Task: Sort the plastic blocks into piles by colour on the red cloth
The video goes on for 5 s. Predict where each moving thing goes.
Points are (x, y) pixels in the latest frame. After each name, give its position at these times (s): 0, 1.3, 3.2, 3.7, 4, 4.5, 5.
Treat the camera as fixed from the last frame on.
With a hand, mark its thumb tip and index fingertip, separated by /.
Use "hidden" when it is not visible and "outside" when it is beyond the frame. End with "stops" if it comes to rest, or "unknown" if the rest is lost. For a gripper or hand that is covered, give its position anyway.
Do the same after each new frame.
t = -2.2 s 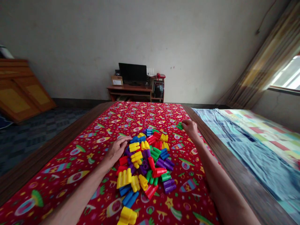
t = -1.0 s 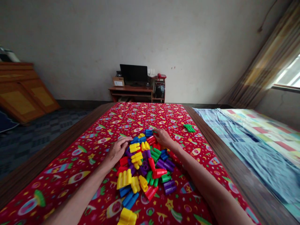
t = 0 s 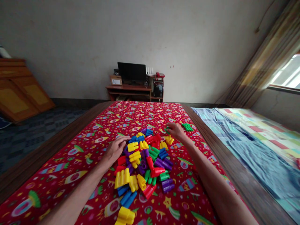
green plastic block: (167, 130) (185, 130) stops
yellow plastic block: (169, 140) (169, 140) (169, 140) (168, 130) (170, 126) stops
red plastic block: (157, 137) (157, 137) (190, 136) (193, 140) (195, 144) stops
red plastic block: (150, 139) (150, 139) (150, 139) (150, 139) (150, 139) (149, 140) (192, 142)
right hand: (168, 130)/(165, 128) (167, 134)/(161, 131) (189, 136)/(186, 136) (174, 132)/(173, 134) (170, 134)/(164, 132) (149, 144)/(146, 139) (191, 142)/(187, 140)

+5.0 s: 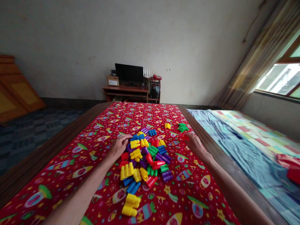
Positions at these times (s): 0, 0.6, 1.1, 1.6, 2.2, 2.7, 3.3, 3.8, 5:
red plastic block: (155, 142) (155, 142) (153, 141) (157, 143) (184, 142) hidden hidden hidden hidden
yellow plastic block: (162, 143) (162, 143) (162, 143) (162, 143) (162, 143) (162, 143) (165, 127) (164, 125) hidden
yellow plastic block: (141, 134) (141, 134) (141, 134) (141, 134) (141, 134) (141, 134) (141, 134) (141, 134) (162, 126)
right hand: (187, 140)/(183, 138) (185, 142)/(185, 137) (158, 144)/(153, 146) (161, 145)/(151, 142) (187, 140)/(189, 145) (181, 140)/(179, 142) (165, 129)/(162, 127) (165, 124)/(162, 125) (166, 130)/(159, 126)

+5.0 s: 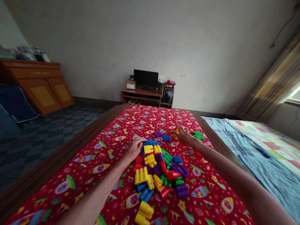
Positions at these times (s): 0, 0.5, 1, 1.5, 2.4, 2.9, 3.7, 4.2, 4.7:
blue plastic block: (166, 138) (168, 139) (177, 156) (181, 153) (184, 141) (184, 143) (183, 146) stops
blue plastic block: (177, 160) (177, 160) (178, 159) (182, 154) (186, 151) stops
purple plastic block: (158, 134) (158, 134) (158, 134) (158, 134) (158, 134) (158, 134) (184, 169) (175, 171) (177, 178)
left hand: (142, 143)/(147, 143) (142, 143)/(147, 142) (142, 143)/(147, 142) (142, 143)/(147, 143) (142, 143)/(147, 143) (142, 143)/(148, 142) (178, 179)/(181, 168) (160, 175)/(169, 169) (146, 177)/(163, 170)
right hand: (180, 137)/(173, 131) (168, 142)/(165, 139) (175, 162)/(169, 158) (179, 156)/(176, 153) (183, 143)/(179, 139) (169, 138)/(167, 137) (183, 177)/(177, 164) (174, 182)/(171, 169) (180, 186)/(179, 180)

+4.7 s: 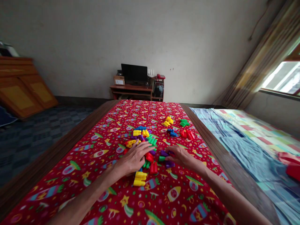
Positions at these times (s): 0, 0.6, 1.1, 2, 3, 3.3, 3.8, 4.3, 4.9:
purple plastic block: (165, 153) (180, 147) (187, 149) stops
purple plastic block: hidden (184, 147) (191, 150) stops
green plastic block: (162, 159) (162, 159) (162, 159) (165, 144) (183, 123) stops
green plastic block: (152, 140) (152, 140) (152, 140) (152, 140) (152, 140) (152, 140) (152, 140) (150, 139) (177, 115)
left hand: (140, 156)/(154, 149) (122, 137)/(123, 130) (123, 141)/(124, 132) (124, 142)/(128, 135) (125, 141)/(128, 138) stops
right hand: (167, 158)/(166, 155) (180, 151)/(180, 147) (189, 146)/(186, 139) (165, 145)/(161, 141) (185, 118)/(183, 120) (187, 119)/(186, 120) (160, 135)/(158, 135) (156, 146)/(152, 142) (179, 115)/(180, 121)

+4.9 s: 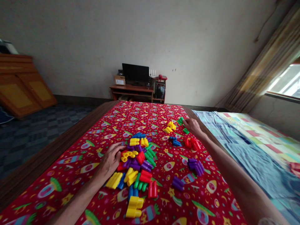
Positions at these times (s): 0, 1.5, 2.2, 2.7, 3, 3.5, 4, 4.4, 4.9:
purple plastic block: (178, 184) hidden (185, 167) (185, 168) (185, 168) (186, 169) hidden hidden hidden
green plastic block: (180, 121) (187, 129) stops
purple plastic block: hidden (149, 148) (149, 148) (149, 148) (149, 144) (171, 151) (184, 162) stops
purple plastic block: (135, 164) (135, 164) (135, 164) (135, 164) (135, 164) (135, 164) (135, 164) (135, 164) (145, 160)
left hand: (120, 151)/(125, 148) (120, 151)/(125, 148) (121, 151)/(126, 148) (121, 151)/(125, 145) (119, 148)/(122, 138) (125, 152)/(129, 144) (124, 150)/(125, 141) stops
right hand: (183, 121)/(184, 127) (160, 168)/(157, 168) (188, 158)/(186, 161) (155, 150)/(149, 148) (149, 145)/(145, 144) (172, 154)/(170, 155) (191, 171)/(188, 170) (158, 174)/(155, 179) (136, 175)/(125, 170)

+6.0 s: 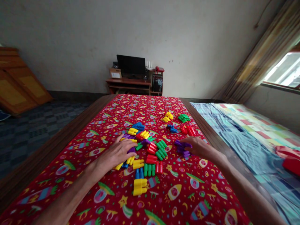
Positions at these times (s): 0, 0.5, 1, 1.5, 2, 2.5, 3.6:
purple plastic block: (146, 143) (146, 143) (147, 142) (143, 142) (151, 144) (173, 133) hidden
red plastic block: (159, 167) (159, 167) (159, 167) (159, 167) (159, 167) (159, 167) (177, 164)
left hand: (133, 154)/(137, 149) (143, 149)/(145, 138) (145, 145)/(151, 141) (145, 143)/(148, 141) (153, 145)/(152, 142) (154, 151)/(161, 143) (168, 166)/(174, 162)
right hand: (187, 147)/(180, 146) (166, 148)/(159, 142) (179, 132)/(176, 131) (183, 136)/(183, 139) (158, 153)/(155, 154) (174, 138)/(170, 136) (176, 145)/(172, 144)

